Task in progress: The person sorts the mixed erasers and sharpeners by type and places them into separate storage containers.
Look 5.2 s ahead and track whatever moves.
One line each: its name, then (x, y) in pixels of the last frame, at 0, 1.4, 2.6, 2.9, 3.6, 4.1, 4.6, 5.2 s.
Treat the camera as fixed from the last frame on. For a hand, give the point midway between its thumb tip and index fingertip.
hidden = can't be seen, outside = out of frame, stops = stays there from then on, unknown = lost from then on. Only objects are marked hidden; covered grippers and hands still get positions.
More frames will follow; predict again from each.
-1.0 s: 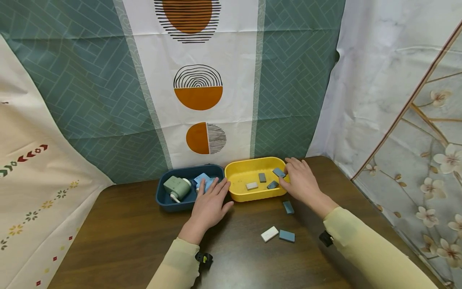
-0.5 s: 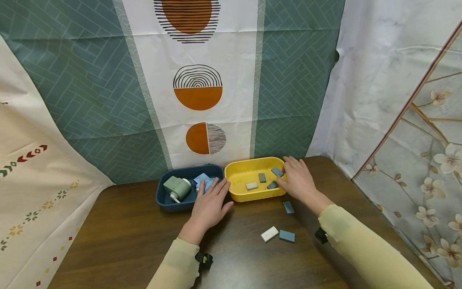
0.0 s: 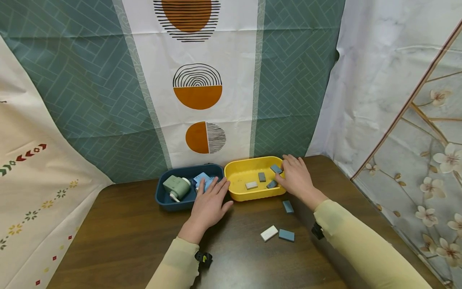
right hand: (279, 174) (274, 173) (271, 165) (273, 167) (274, 174) (282, 179) (286, 184) (289, 189)

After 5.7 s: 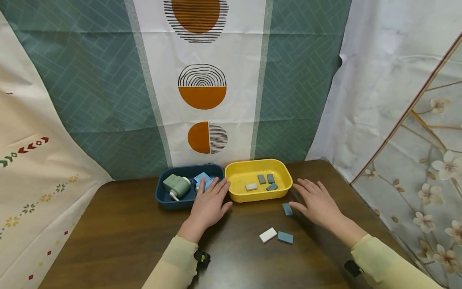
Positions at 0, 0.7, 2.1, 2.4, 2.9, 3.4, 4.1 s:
right hand: (291, 195) (289, 203) (286, 208) (286, 210) (285, 211) (286, 211) (289, 210)

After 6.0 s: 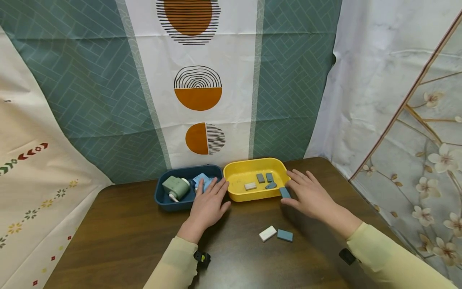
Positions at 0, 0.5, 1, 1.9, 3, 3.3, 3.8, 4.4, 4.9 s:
blue rectangular eraser: (285, 193) (282, 190) (278, 185) (271, 179) (262, 170) (260, 168) (257, 168) stops
right hand: (282, 195) (280, 192) (276, 188) (269, 183) (261, 172) (257, 170) (254, 169) stops

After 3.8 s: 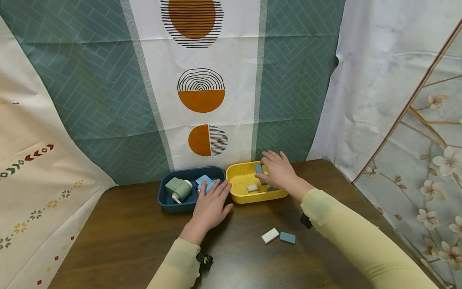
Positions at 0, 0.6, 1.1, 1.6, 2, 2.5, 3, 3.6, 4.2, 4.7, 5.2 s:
blue rectangular eraser: (259, 169) (258, 169) (257, 169) (255, 169) (253, 169) (252, 169) (252, 169) (240, 184) stops
right hand: (257, 170) (255, 170) (254, 169) (251, 169) (250, 169) (249, 168) (248, 168) (253, 171) (257, 180) (262, 190) (269, 204)

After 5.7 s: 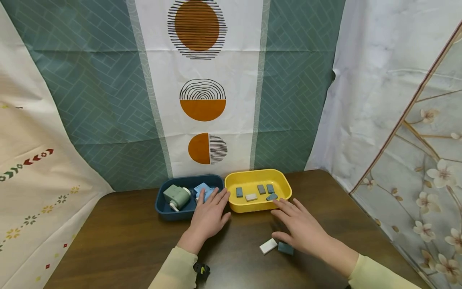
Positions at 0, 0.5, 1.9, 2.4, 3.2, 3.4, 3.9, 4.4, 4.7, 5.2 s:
blue rectangular eraser: (286, 248) (286, 248) (286, 248) (287, 244) (285, 224) (283, 219) (281, 204) (276, 194) (273, 191) (269, 186)
right hand: (271, 225) (277, 239) (286, 254) (286, 248) (286, 229) (285, 223) (283, 208) (277, 198) (274, 193) (270, 189)

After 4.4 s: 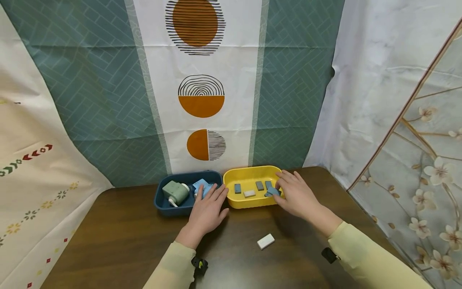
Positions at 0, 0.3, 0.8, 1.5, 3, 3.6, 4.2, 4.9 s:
blue rectangular eraser: (274, 191) (271, 188) (267, 183) (264, 179) (260, 182) (260, 183) (260, 183) (259, 193)
right hand: (275, 195) (272, 190) (268, 186) (264, 182) (261, 185) (261, 185) stops

